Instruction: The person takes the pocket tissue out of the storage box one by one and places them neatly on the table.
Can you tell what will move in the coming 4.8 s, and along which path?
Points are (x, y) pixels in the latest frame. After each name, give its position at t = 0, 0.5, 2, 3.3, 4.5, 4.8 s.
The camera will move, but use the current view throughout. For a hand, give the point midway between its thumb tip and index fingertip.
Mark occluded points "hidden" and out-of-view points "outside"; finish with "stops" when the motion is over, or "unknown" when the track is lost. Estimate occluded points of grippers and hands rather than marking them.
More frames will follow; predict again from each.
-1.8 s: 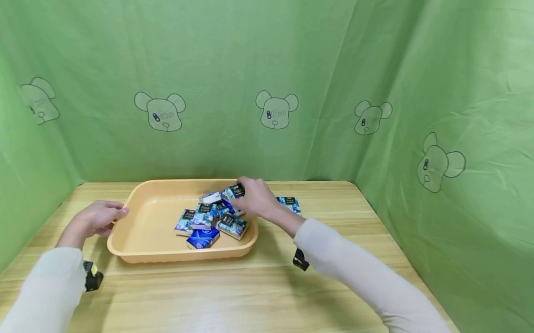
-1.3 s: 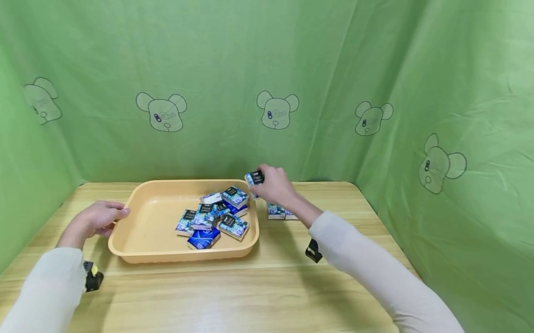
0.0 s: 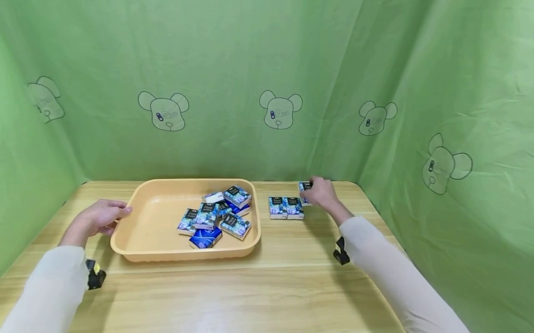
blue floral pocket tissue pack: (306, 191) (311, 202) (313, 208) stops
right hand: (319, 185) (323, 195) (329, 206) (325, 203) (312, 192) (298, 191)

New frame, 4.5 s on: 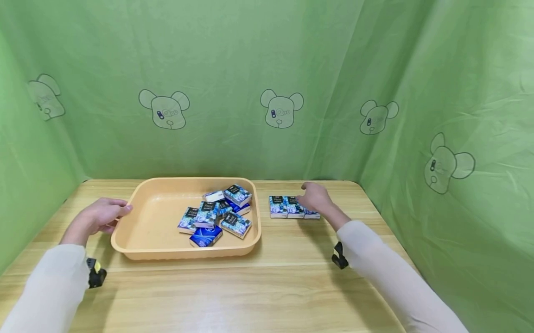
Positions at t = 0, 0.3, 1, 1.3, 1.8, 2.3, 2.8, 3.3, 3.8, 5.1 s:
right hand: (313, 191) (299, 190) (267, 193) (255, 196) (247, 206) (243, 212) (244, 219) (244, 221) stops

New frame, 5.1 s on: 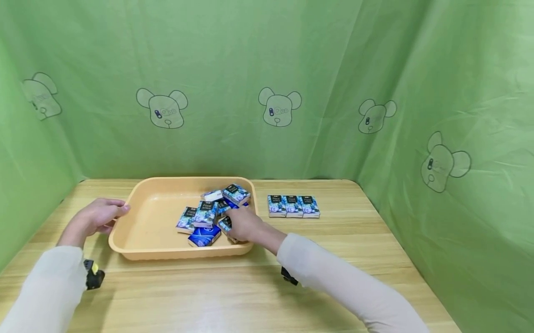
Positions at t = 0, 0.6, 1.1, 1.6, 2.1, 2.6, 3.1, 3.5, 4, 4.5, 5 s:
blue floral pocket tissue pack: (229, 226) (230, 225) (228, 222) (228, 212) (235, 199) (250, 190) (273, 183) (288, 184) (306, 187) (319, 194) (323, 200)
right hand: (241, 223) (241, 222) (241, 220) (241, 212) (248, 199) (261, 188) (285, 182) (299, 182) (317, 184) (332, 189) (337, 194)

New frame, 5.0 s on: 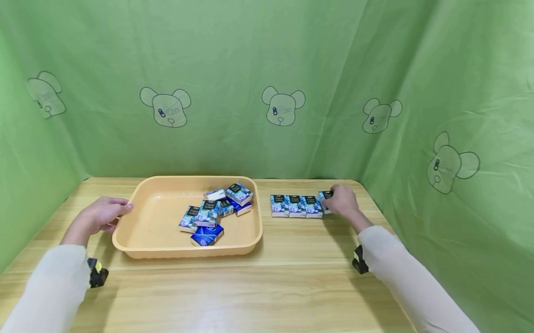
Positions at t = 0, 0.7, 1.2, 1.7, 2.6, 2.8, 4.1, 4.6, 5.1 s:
right hand: (340, 195) (339, 198) (342, 198) (342, 203) (342, 201) (342, 196) (285, 177) (264, 185) (248, 190)

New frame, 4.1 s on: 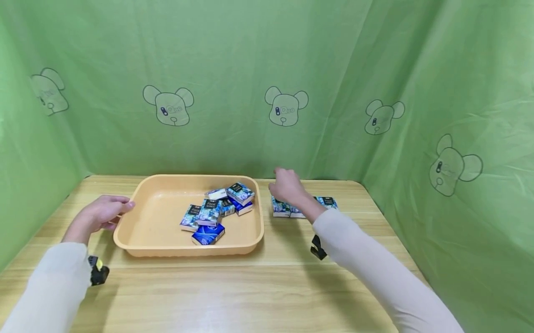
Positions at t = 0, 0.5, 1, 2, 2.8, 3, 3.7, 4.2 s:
right hand: (287, 177) (266, 185) (249, 190) (215, 200) (213, 205) (214, 205) (218, 203) (220, 204)

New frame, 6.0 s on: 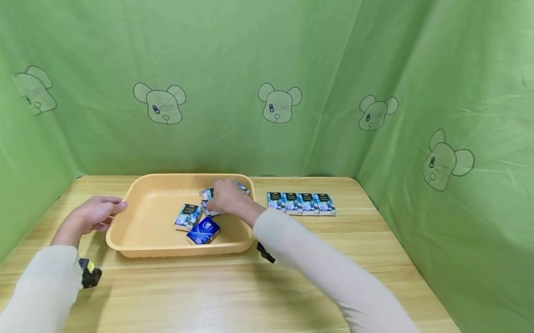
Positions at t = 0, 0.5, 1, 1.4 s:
blue floral pocket tissue pack: (211, 196) (234, 185) (263, 174) (286, 175)
right hand: (227, 203) (247, 182) (276, 172) (298, 174)

